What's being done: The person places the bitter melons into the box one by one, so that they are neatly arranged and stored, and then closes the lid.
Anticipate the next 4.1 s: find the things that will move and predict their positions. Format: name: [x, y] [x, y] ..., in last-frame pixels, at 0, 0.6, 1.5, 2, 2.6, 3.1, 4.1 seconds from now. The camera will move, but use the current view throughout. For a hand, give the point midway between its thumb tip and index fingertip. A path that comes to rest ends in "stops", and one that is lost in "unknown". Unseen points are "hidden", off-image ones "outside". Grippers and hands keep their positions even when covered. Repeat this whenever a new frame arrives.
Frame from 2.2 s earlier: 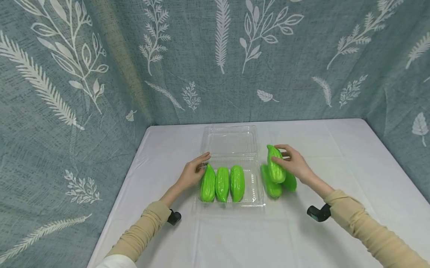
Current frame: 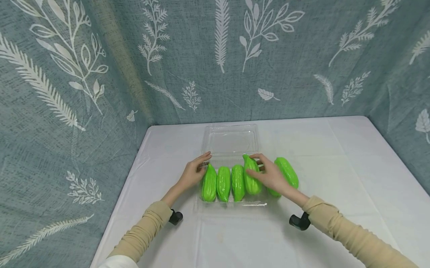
right hand: [239, 163] [234, 169] [238, 167] [237, 167] [239, 165] [246, 158] [263, 149]

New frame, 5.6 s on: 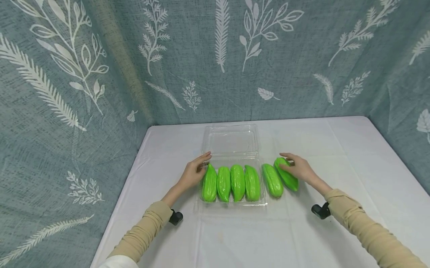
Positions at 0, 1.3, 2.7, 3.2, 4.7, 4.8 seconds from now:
green bitter melon: [286, 173] [286, 174] [289, 172] [291, 167] [276, 161] [273, 162]
right hand: [270, 158] [270, 160] [274, 157] [277, 152] [266, 146] [264, 146]

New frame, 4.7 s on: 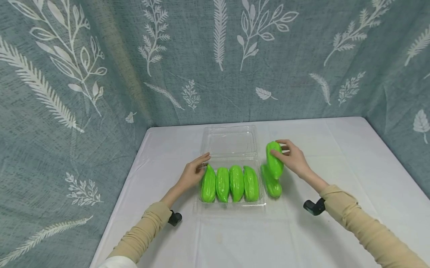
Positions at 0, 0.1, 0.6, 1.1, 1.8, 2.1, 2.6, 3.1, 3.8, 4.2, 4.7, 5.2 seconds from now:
green bitter melon: [275, 160] [272, 160] [262, 161] [252, 165] [237, 168] [232, 169] [223, 174] [217, 177] [215, 179] [215, 177] stops
right hand: [264, 145] [262, 146] [253, 146] [244, 149] [230, 154] [224, 154] [216, 158] [210, 161] [206, 164] [207, 163] [210, 161] [212, 161]

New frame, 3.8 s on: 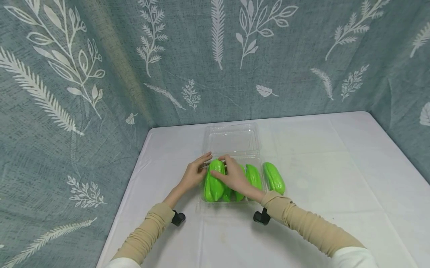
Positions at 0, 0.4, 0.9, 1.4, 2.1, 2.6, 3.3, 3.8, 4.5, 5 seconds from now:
right hand: [206, 164] [207, 163] [210, 161] [212, 161] [221, 159] [233, 152] [250, 144] [262, 142] [259, 157] [257, 163]

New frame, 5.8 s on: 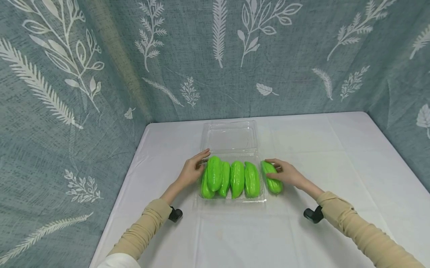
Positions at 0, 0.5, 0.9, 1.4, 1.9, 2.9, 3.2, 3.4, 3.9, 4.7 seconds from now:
green bitter melon: [272, 177] [273, 179] [273, 179] [272, 179] [277, 171] [287, 156] [282, 156] [278, 157] [269, 157] [252, 159]
right hand: [256, 166] [256, 167] [256, 167] [257, 167] [262, 159] [274, 144] [269, 144] [265, 145] [256, 145] [241, 148]

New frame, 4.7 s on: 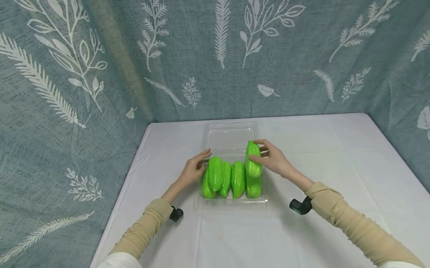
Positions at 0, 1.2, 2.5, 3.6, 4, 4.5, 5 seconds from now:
green bitter melon: [253, 183] [253, 183] [253, 183] [253, 183] [253, 183] [267, 171] [273, 162]
green bitter melon: [216, 173] [216, 173] [216, 173] [216, 173] [216, 173] [231, 163] [237, 154]
green bitter melon: [253, 159] [246, 172] [248, 175] [248, 175] [248, 175] [259, 163] [264, 155]
clear plastic box with hinged lid: [232, 176] [232, 176] [232, 176] [234, 176] [236, 180] [246, 165] [251, 157]
left hand: [200, 158] [200, 158] [200, 156] [195, 151] [197, 156] [211, 150] [215, 141]
right hand: [242, 149] [234, 161] [239, 155] [256, 143] [251, 159] [268, 148] [274, 174]

